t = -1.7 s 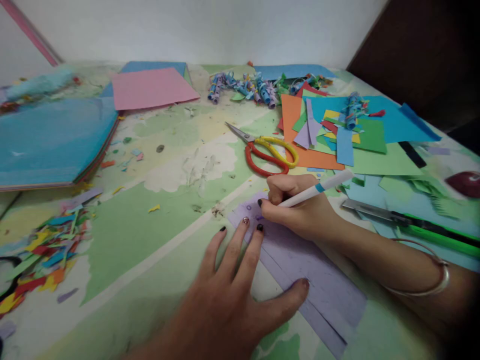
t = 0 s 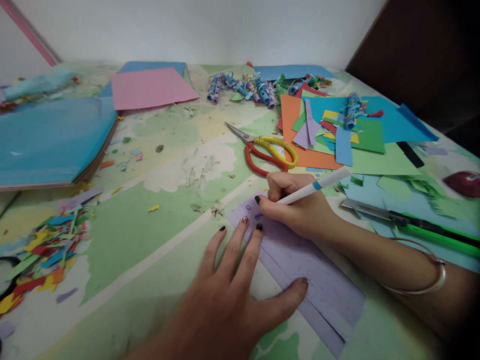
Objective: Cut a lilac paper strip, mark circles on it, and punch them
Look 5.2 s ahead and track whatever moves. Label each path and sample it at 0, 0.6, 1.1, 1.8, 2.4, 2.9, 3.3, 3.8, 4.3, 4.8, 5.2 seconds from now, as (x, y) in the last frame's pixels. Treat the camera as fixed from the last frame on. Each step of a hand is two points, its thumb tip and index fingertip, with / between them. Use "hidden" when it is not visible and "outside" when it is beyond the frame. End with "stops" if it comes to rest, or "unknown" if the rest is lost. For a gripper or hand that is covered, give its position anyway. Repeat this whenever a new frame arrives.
white marker with blue band and purple tip: (307, 191) (307, 189) (306, 192) (328, 198) (331, 218) (330, 211) stops
left hand: (273, 294)/(308, 278) (272, 294)/(308, 278) (272, 294)/(310, 280) (271, 311)/(307, 284) (269, 304)/(309, 286) (263, 299)/(286, 268) (262, 301)/(286, 269) (265, 299)/(287, 266) (259, 300)/(286, 268) stops
right hand: (261, 200)/(285, 206) (266, 199)/(289, 203) (262, 203)/(287, 206) (277, 204)/(290, 198) (279, 218)/(298, 221) (281, 211)/(308, 218) (281, 213)/(307, 221) (278, 217)/(308, 225) (282, 215)/(312, 220) (280, 217)/(310, 226) (283, 213)/(313, 220)

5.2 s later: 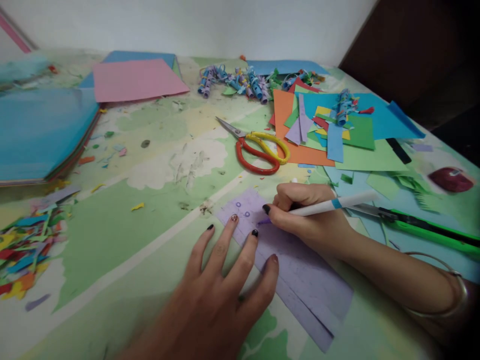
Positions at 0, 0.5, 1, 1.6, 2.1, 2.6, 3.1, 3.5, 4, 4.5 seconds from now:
right hand: (273, 210)/(302, 217) (269, 215)/(299, 223) (267, 210)/(297, 222) (272, 211)/(302, 216) (268, 214)/(298, 222) (269, 207)/(298, 217) (272, 213)/(300, 219) (265, 213)/(294, 222) (272, 210)/(299, 217) (268, 214)/(296, 222)

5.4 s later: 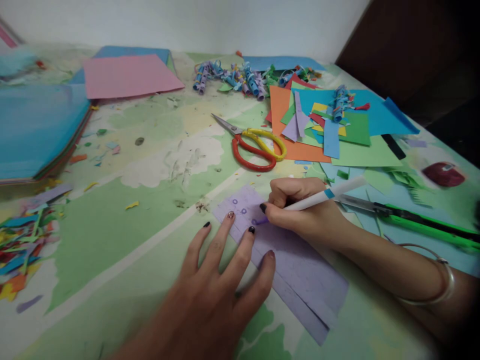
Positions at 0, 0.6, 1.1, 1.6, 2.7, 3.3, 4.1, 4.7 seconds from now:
white marker with blue band and purple tip: (313, 200) (326, 188) (347, 204) (333, 222) stops
left hand: (247, 300)/(273, 261) (249, 307)/(273, 261) outside/(270, 260) outside/(273, 260) outside/(273, 262) outside/(272, 261) outside/(273, 261) outside/(273, 262)
right hand: (267, 209)/(295, 214) (271, 188)/(287, 189) (301, 217)/(307, 221) (282, 223)/(301, 233) (284, 221)/(316, 235) (282, 221)/(314, 235) (282, 222)/(307, 239) (281, 218)/(305, 236)

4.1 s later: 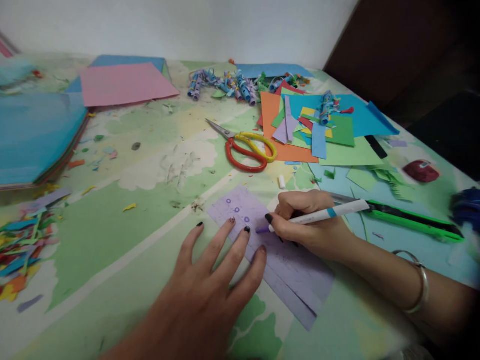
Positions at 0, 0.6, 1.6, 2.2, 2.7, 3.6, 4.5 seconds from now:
right hand: (272, 219)/(294, 233) (270, 214)/(292, 230) (274, 218)/(297, 228) (274, 215)/(298, 226) (276, 217)/(301, 229) (272, 218)/(297, 230) (276, 214)/(300, 225)

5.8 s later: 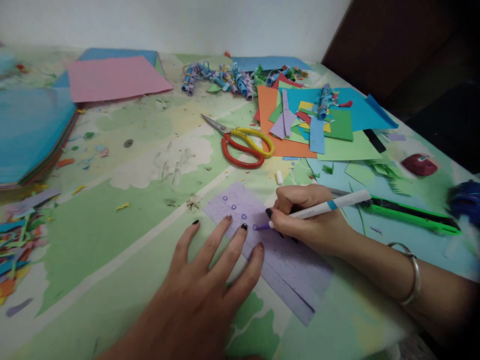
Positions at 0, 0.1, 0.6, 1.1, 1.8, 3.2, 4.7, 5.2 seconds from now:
white marker with blue band and purple tip: (315, 210) (313, 210) (314, 209) (313, 211) (313, 207) (324, 216) stops
right hand: (272, 213)/(298, 224) (269, 213)/(293, 225) (272, 209)/(291, 223) (270, 215)/(293, 227) (270, 210)/(292, 222) (272, 222)/(303, 232) (270, 224)/(302, 234) (275, 225)/(307, 231)

